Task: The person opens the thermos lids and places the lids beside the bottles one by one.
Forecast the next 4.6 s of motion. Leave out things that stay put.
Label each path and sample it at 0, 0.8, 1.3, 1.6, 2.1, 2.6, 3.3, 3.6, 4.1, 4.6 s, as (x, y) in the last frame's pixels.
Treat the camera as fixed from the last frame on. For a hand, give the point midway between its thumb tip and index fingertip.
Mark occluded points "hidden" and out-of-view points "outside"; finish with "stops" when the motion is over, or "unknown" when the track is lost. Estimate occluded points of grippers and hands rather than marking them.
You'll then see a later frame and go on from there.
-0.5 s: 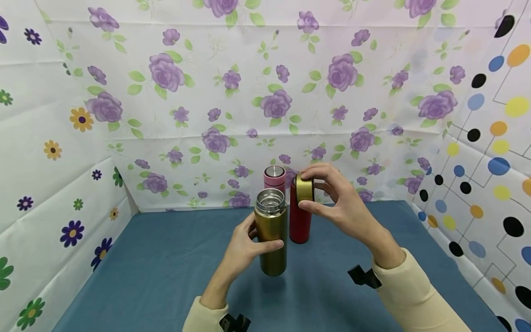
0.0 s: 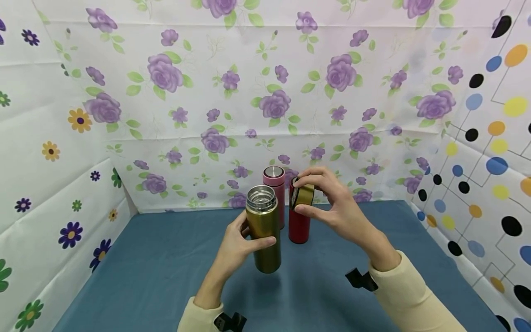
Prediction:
gold thermos bottle: (265, 234) (244, 222) (231, 217) (225, 215) (212, 208) (198, 206) (192, 205) (187, 206) (183, 210) (183, 215)
gold thermos lid: (302, 196) (292, 201) (285, 203) (276, 208) (266, 212) (254, 214) (243, 215) (234, 217) (224, 223) (222, 230)
left hand: (267, 218) (246, 208) (233, 204) (226, 202) (212, 196) (196, 192) (190, 192) (185, 194) (179, 198) (180, 204)
right hand: (292, 198) (290, 204) (285, 208) (278, 211) (267, 215) (254, 217) (242, 217) (232, 217) (221, 222) (219, 229)

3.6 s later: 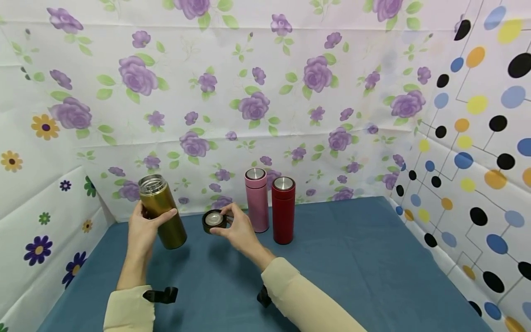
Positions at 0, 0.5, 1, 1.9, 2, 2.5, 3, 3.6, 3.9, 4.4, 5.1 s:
gold thermos bottle: (163, 213) (159, 217) (160, 222) (164, 228) (164, 228) (164, 228) (159, 230) stops
gold thermos lid: (214, 221) (205, 228) (204, 235) (202, 242) (203, 242) (202, 244) (195, 246) stops
left hand: (164, 199) (158, 204) (159, 210) (163, 218) (162, 217) (158, 211) (146, 193) (163, 183) (173, 181) (193, 184) (223, 185)
right hand: (214, 221) (203, 227) (202, 234) (199, 239) (199, 238) (202, 232) (201, 220) (208, 209) (217, 206) (236, 200) (281, 191)

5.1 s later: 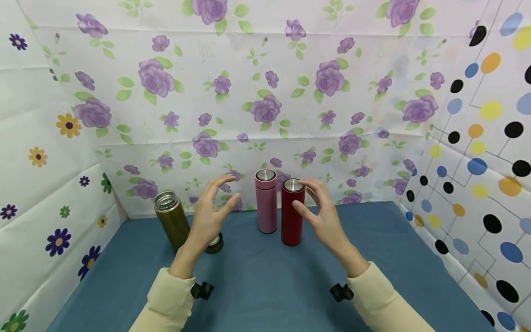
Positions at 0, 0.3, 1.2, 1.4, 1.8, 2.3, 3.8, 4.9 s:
left hand: (236, 184) (243, 186) (260, 191) (262, 191) (268, 193) (275, 193) (286, 192) (291, 191)
right hand: (292, 192) (299, 193) (309, 196) (309, 196) (308, 198) (303, 199) (293, 203) (288, 204)

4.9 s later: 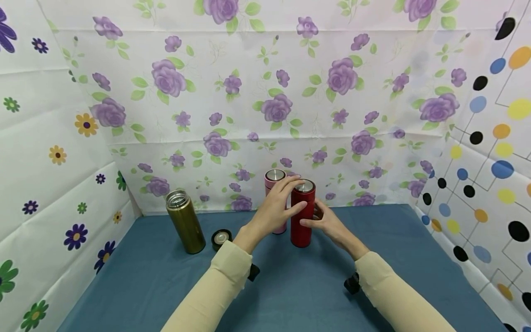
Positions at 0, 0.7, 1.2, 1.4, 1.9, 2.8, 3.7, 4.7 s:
red thermos bottle: (302, 219) (302, 220) (300, 222) (299, 225) (292, 233) (283, 248) (283, 260) (284, 251)
red thermos lid with silver top: (304, 189) (304, 189) (302, 188) (300, 188) (291, 196) (282, 211) (281, 221) (284, 216)
left hand: (301, 192) (301, 191) (297, 190) (293, 191) (288, 194) (280, 212) (284, 223) (288, 223)
right hand: (298, 205) (297, 205) (295, 205) (294, 207) (287, 216) (279, 227) (279, 237) (280, 232)

